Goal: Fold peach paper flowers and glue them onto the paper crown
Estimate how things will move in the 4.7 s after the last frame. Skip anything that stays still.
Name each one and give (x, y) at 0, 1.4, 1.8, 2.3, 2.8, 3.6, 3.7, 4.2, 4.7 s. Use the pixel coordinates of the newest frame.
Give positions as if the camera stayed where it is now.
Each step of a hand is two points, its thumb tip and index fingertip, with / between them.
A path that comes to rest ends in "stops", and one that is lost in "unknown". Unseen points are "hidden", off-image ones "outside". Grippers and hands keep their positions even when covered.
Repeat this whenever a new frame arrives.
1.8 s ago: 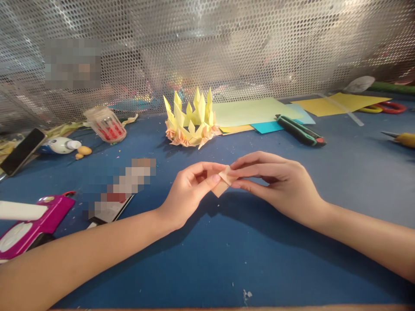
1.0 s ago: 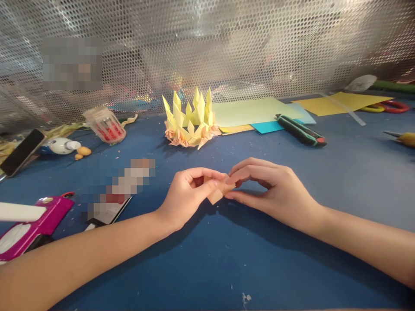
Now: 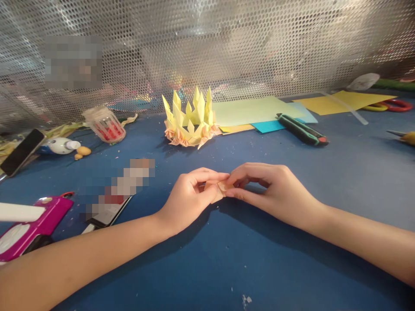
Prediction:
folded peach paper: (220, 191) (221, 188) (221, 191) (224, 193) (232, 195) (222, 178) stops
left hand: (221, 186)/(232, 179) (223, 178)/(229, 177) (225, 177)/(227, 175) (228, 183)/(228, 180) (230, 190)/(229, 192) (223, 175)/(223, 166) (224, 175)/(223, 168) (222, 173)/(216, 166) (227, 182)/(212, 165)
right hand: (227, 191)/(229, 190) (228, 185)/(225, 171) (228, 187)/(221, 172) (230, 181)/(226, 171) (230, 180)/(230, 168) (229, 188)/(231, 188) (232, 185)/(230, 188) (228, 191)/(222, 191) (228, 189)/(238, 188)

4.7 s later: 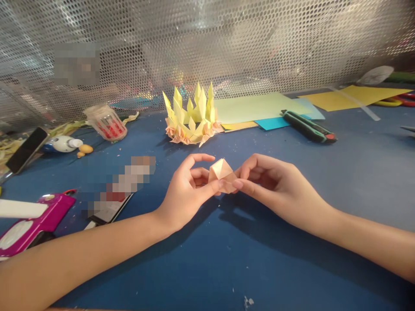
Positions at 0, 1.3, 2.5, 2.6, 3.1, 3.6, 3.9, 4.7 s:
folded peach paper: (222, 175) (221, 177) (226, 183) (229, 182) (230, 182) (230, 184) (229, 187) (234, 186)
left hand: (228, 180)/(214, 162) (233, 182)/(222, 172) (235, 182)/(231, 171) (235, 182)/(228, 166) (234, 182)/(226, 180) (230, 174)/(225, 186) (234, 176)/(216, 174) (236, 182)/(227, 171)
right hand: (229, 188)/(241, 186) (232, 183)/(231, 182) (237, 186)/(231, 186) (234, 186)/(234, 177) (232, 182)/(239, 192) (237, 199)/(231, 196) (237, 204)/(229, 187) (236, 194)/(231, 187)

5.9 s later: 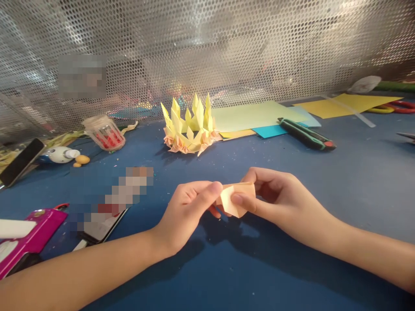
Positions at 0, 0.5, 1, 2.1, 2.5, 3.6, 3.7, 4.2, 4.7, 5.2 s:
folded peach paper: (235, 198) (228, 199) (223, 191) (230, 197) (232, 201) (226, 203) (230, 203) (233, 204) (234, 209) (229, 207)
left hand: (231, 188)/(234, 207) (242, 206)/(218, 207) (234, 190)/(225, 203) (237, 193)/(247, 203) (239, 197)/(248, 207) (238, 192)/(242, 212) (243, 200)/(244, 212) (237, 196)/(246, 212) (237, 198)/(240, 212) (234, 203)/(216, 213)
right hand: (229, 206)/(248, 203) (230, 208)/(235, 201) (233, 201)/(226, 182) (237, 190)/(235, 196) (236, 196)/(230, 189) (241, 215)/(230, 213) (240, 213)/(231, 211) (233, 198)/(238, 205) (237, 196)/(238, 205) (237, 195)/(245, 209)

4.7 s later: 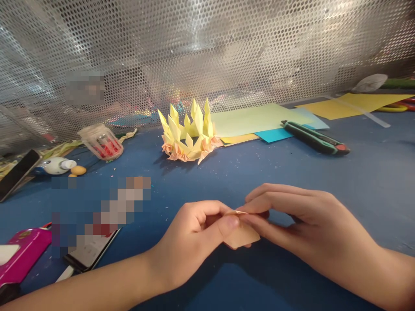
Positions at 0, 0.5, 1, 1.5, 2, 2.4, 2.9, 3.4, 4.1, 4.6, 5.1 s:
folded peach paper: (241, 230) (235, 228) (227, 209) (232, 211) (233, 219) (231, 219) (230, 214) (239, 224) (237, 223) (235, 216) (231, 215)
left hand: (244, 216)/(248, 233) (241, 222)/(220, 235) (230, 200)/(219, 207) (237, 208)/(228, 209) (236, 212)/(229, 218) (238, 210)/(227, 218) (234, 209)/(237, 201) (236, 205)/(242, 214) (236, 206)/(239, 217) (248, 226)/(223, 223) (246, 223)/(246, 213)
right hand: (244, 214)/(246, 225) (243, 213)/(254, 230) (241, 236)/(237, 232) (239, 232)/(239, 237) (242, 244)/(240, 239) (245, 236)/(237, 233) (243, 232)/(237, 232) (244, 243)/(249, 235) (247, 229)/(244, 233) (242, 223)/(247, 224) (252, 230)/(253, 223)

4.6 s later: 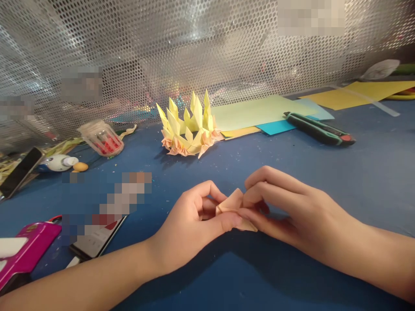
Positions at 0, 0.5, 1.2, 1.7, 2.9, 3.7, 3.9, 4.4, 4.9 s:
folded peach paper: (235, 208) (231, 207) (231, 203) (231, 196) (233, 219) (242, 225) (237, 226) (238, 219) (241, 237)
left hand: (248, 217)/(223, 215) (246, 214)/(246, 205) (243, 203)/(232, 217) (246, 205)/(241, 205) (234, 199)/(235, 225) (242, 214)/(238, 231) (236, 206)/(230, 231) (238, 203)/(232, 226) (243, 217)/(238, 236)
right hand: (242, 215)/(247, 215) (252, 221)/(253, 214) (259, 221)/(248, 220) (248, 205)/(245, 207) (257, 236)/(239, 222) (254, 215)/(247, 220) (249, 220)/(246, 224) (246, 212)/(247, 219) (246, 227)/(260, 236)

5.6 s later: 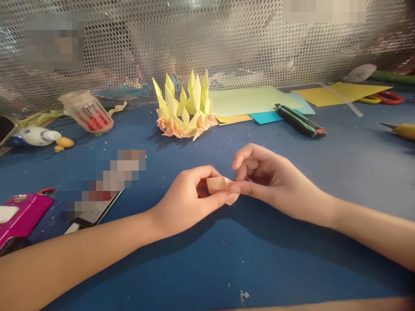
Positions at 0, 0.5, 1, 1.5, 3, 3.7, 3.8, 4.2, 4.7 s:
folded peach paper: (222, 188) (222, 184) (227, 188) (231, 191) (232, 180) (230, 183) (229, 184) (226, 189) (231, 193)
left hand: (239, 193)/(226, 193) (234, 193)/(221, 195) (241, 199)/(237, 200) (233, 183)/(243, 198) (232, 177)/(239, 175) (236, 184)/(242, 180) (235, 186)/(242, 184) (234, 192)/(234, 200) (240, 190)/(238, 198)
right hand: (229, 189)/(236, 169) (226, 191)/(225, 184) (228, 182)/(224, 179) (237, 179)/(222, 180) (229, 188)/(230, 179) (227, 195)/(231, 187) (227, 199)/(229, 189) (237, 188)/(230, 191) (242, 199)/(231, 191)

